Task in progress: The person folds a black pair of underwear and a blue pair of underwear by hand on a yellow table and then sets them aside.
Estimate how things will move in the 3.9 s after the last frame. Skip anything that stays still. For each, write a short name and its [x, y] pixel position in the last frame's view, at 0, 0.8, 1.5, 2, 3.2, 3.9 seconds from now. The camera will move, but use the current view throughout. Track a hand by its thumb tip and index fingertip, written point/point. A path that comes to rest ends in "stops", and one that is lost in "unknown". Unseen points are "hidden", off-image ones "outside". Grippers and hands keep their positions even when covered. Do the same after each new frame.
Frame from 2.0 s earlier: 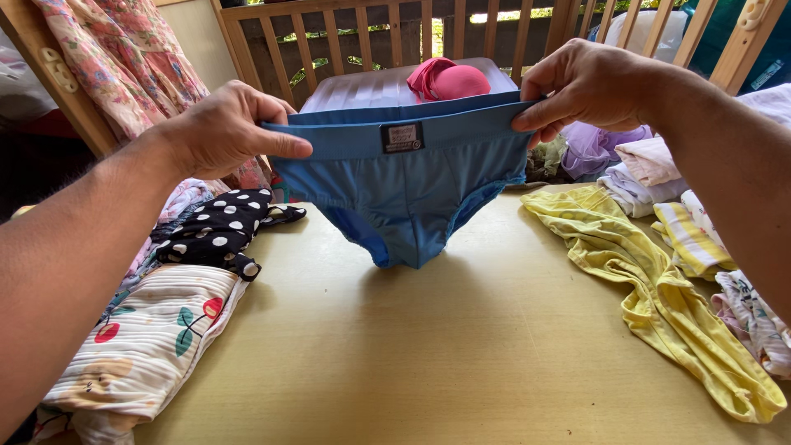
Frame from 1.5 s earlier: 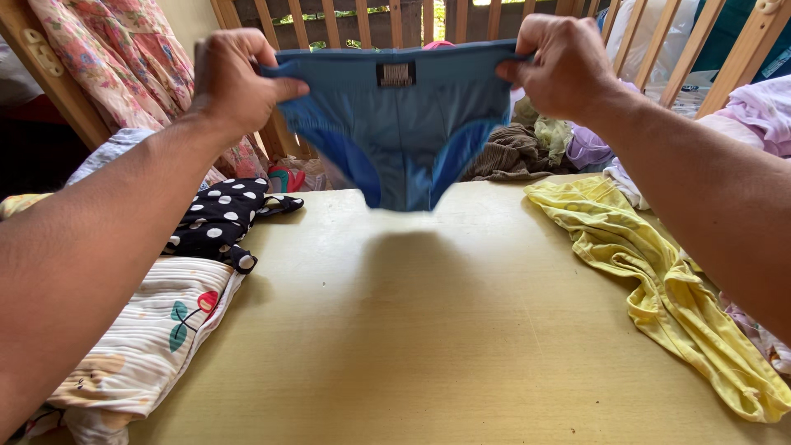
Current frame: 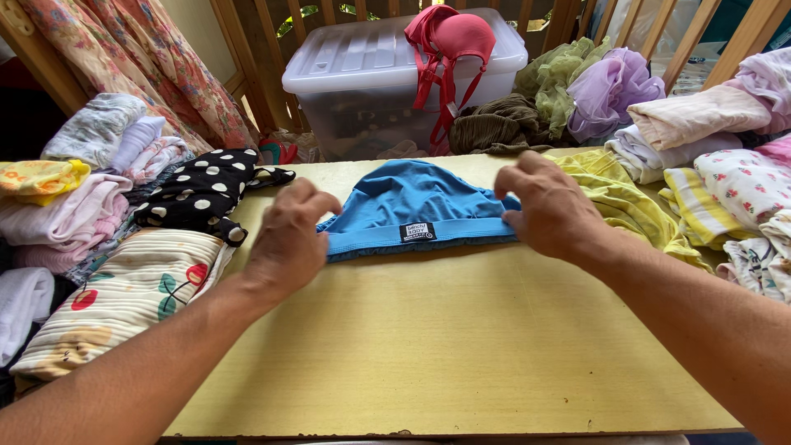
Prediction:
blue underwear: [414, 213] [417, 213] [422, 212] [419, 208] [433, 210] [424, 206]
left hand: [324, 236]/[330, 210] [356, 237]/[357, 224] [363, 240]/[353, 201] [380, 226]/[390, 225] [397, 222]/[432, 209] [401, 232]/[423, 209]
right hand: [497, 217]/[500, 199] [489, 221]/[487, 211] [479, 220]/[481, 192] [472, 228]/[453, 213] [420, 190]/[423, 184] [462, 231]/[443, 206]

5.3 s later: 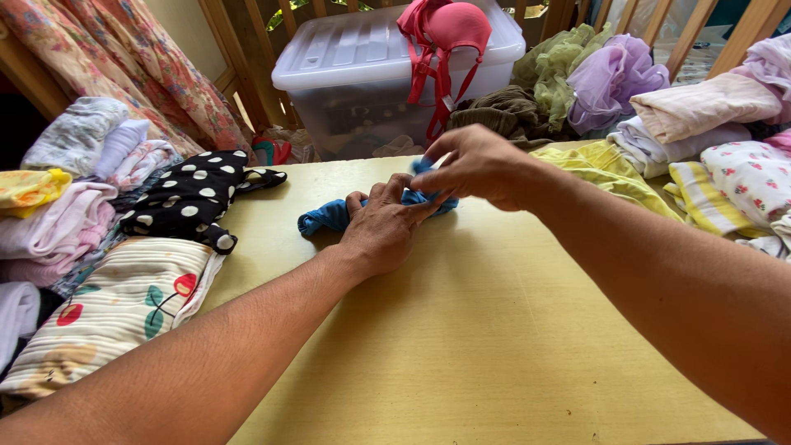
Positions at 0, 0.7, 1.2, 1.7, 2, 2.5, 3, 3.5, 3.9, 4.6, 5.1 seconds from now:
blue underwear: [414, 198] [378, 205] [416, 198] [420, 217] [417, 231] [401, 245] [413, 229] [398, 228] [380, 228] [401, 195] [403, 199]
left hand: [413, 215]/[442, 201] [346, 212]/[339, 211] [413, 215]/[407, 183] [414, 237]/[396, 216] [391, 220]/[404, 213] [379, 253]/[397, 216] [398, 231]/[407, 208] [402, 220]/[397, 208] [400, 210]/[387, 206] [395, 188]/[395, 178] [394, 176]/[393, 182]
right hand: [423, 182]/[430, 168] [400, 225]/[404, 202] [416, 215]/[412, 199] [419, 208]/[418, 202] [420, 219]/[416, 208] [408, 234]/[410, 228] [398, 188]/[404, 194] [394, 202]/[401, 202] [391, 248]/[394, 198] [397, 192]/[412, 186] [394, 196]/[410, 191]

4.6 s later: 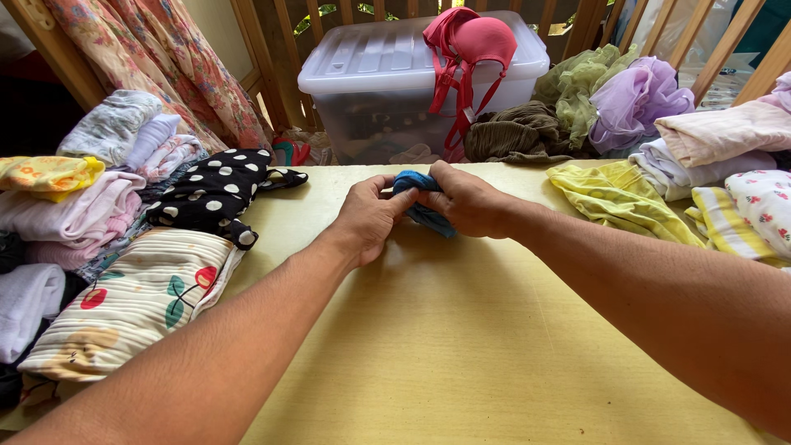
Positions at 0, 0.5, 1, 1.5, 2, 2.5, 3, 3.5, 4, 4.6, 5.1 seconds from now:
blue underwear: [420, 201] [423, 206] [424, 186] [423, 157] [419, 121] [436, 121] [417, 142] [431, 110] [428, 120] [414, 115] [412, 96]
left hand: [416, 194]/[416, 185] [415, 183]/[414, 189] [397, 167]/[405, 172] [371, 119]/[388, 137] [438, 137]/[436, 131] [422, 100]/[408, 106] [383, 110]/[405, 117] [431, 112]/[431, 136] [430, 162]/[434, 156] [425, 149]/[417, 142] [411, 119]/[394, 92]
right hand: [417, 198]/[431, 193] [414, 202]/[430, 198] [424, 166]/[424, 173] [440, 127]/[429, 130] [442, 98]/[441, 111] [435, 112]/[452, 113] [427, 106]/[423, 112] [437, 101]/[451, 103] [445, 90]/[447, 99] [448, 71]/[423, 82] [420, 85]/[426, 95]

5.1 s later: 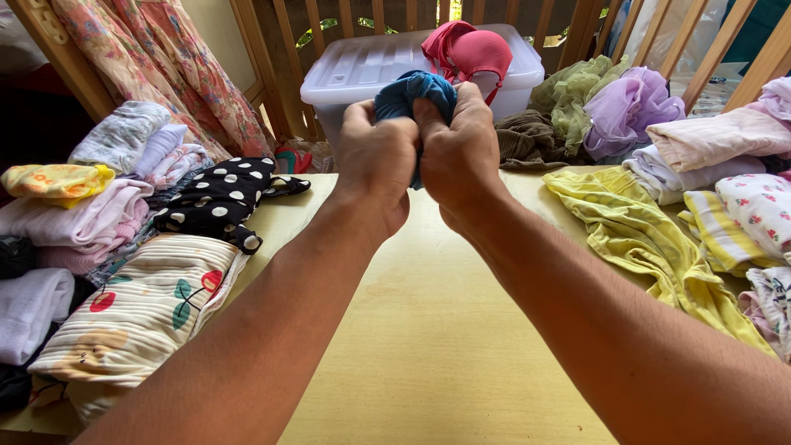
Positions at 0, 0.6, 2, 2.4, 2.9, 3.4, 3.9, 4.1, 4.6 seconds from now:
blue underwear: [412, 105] [424, 129] [410, 122] [392, 115] [428, 121] [421, 140] [438, 126] [443, 133] [439, 149]
left hand: [411, 127]/[394, 101] [396, 106]/[424, 109] [422, 132]/[419, 112] [411, 128]/[404, 130] [433, 139]/[443, 131] [389, 79]/[405, 104] [399, 99]/[408, 101] [433, 147]/[451, 132] [448, 182]/[449, 133]
right hand: [419, 94]/[425, 104] [455, 82]/[421, 92] [437, 88]/[414, 109] [408, 112]/[412, 145] [431, 120]/[431, 140] [437, 97]/[419, 117] [454, 88]/[436, 105] [459, 102]/[445, 118] [471, 115]/[447, 123]

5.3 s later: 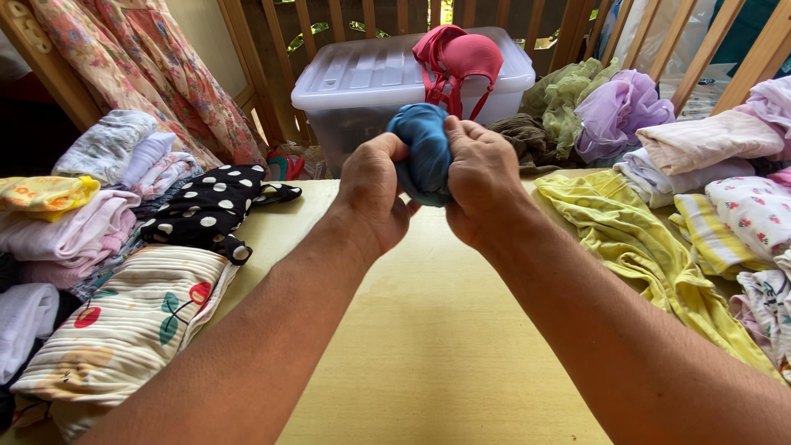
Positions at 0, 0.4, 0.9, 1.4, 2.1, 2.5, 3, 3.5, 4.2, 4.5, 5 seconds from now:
blue underwear: [424, 153] [428, 157] [431, 168] [413, 123] [448, 151] [428, 148] [449, 128] [436, 146] [438, 155] [437, 149] [438, 121]
left hand: [405, 147]/[412, 145] [401, 128]/[427, 126] [417, 163]/[430, 161] [410, 129]/[403, 126] [425, 98]/[424, 120] [432, 115]/[461, 132] [422, 128]/[429, 122] [445, 193]/[451, 179] [427, 176]/[431, 132] [425, 135]/[441, 127] [438, 114]/[458, 125]
right hand: [458, 116]/[432, 121] [449, 125]/[421, 115] [452, 164]/[462, 140] [415, 133]/[408, 136] [471, 100]/[455, 137] [464, 83]/[439, 124] [472, 87]/[467, 131] [477, 97]/[451, 132] [485, 95]/[449, 124] [489, 88]/[444, 114] [467, 88]/[462, 112]

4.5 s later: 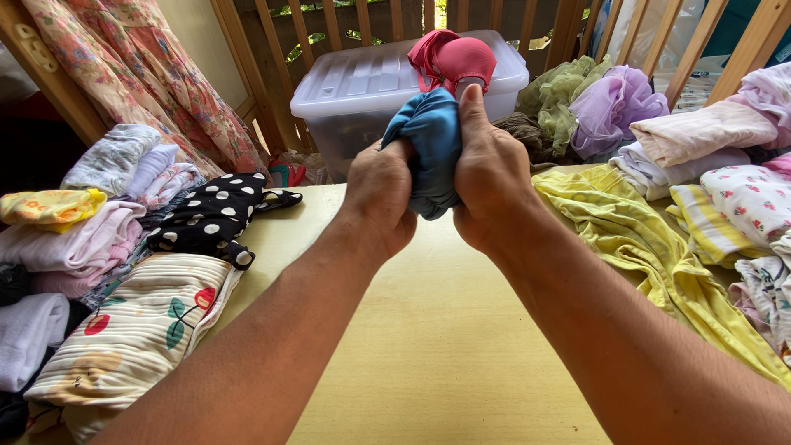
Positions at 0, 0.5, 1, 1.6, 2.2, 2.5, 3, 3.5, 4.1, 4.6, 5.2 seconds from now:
blue underwear: [431, 151] [431, 124] [454, 140] [432, 150] [451, 151] [447, 157] [447, 147] [440, 145] [418, 107] [450, 161] [443, 168]
left hand: [419, 138]/[435, 130] [431, 117]/[451, 127] [442, 116]/[423, 97] [441, 101]/[461, 120] [450, 179]/[460, 189] [452, 197]/[459, 203] [461, 203]/[453, 153] [422, 119]/[442, 114] [407, 103]/[419, 128] [437, 103]/[439, 100] [410, 89]/[430, 120]
right hand: [479, 91]/[437, 117] [458, 91]/[454, 114] [460, 93]/[448, 120] [457, 77]/[427, 103] [484, 89]/[462, 138] [486, 93]/[465, 144] [504, 85]/[471, 122] [490, 66]/[464, 102] [441, 96]/[439, 139] [458, 100]/[436, 118] [465, 88]/[442, 131]

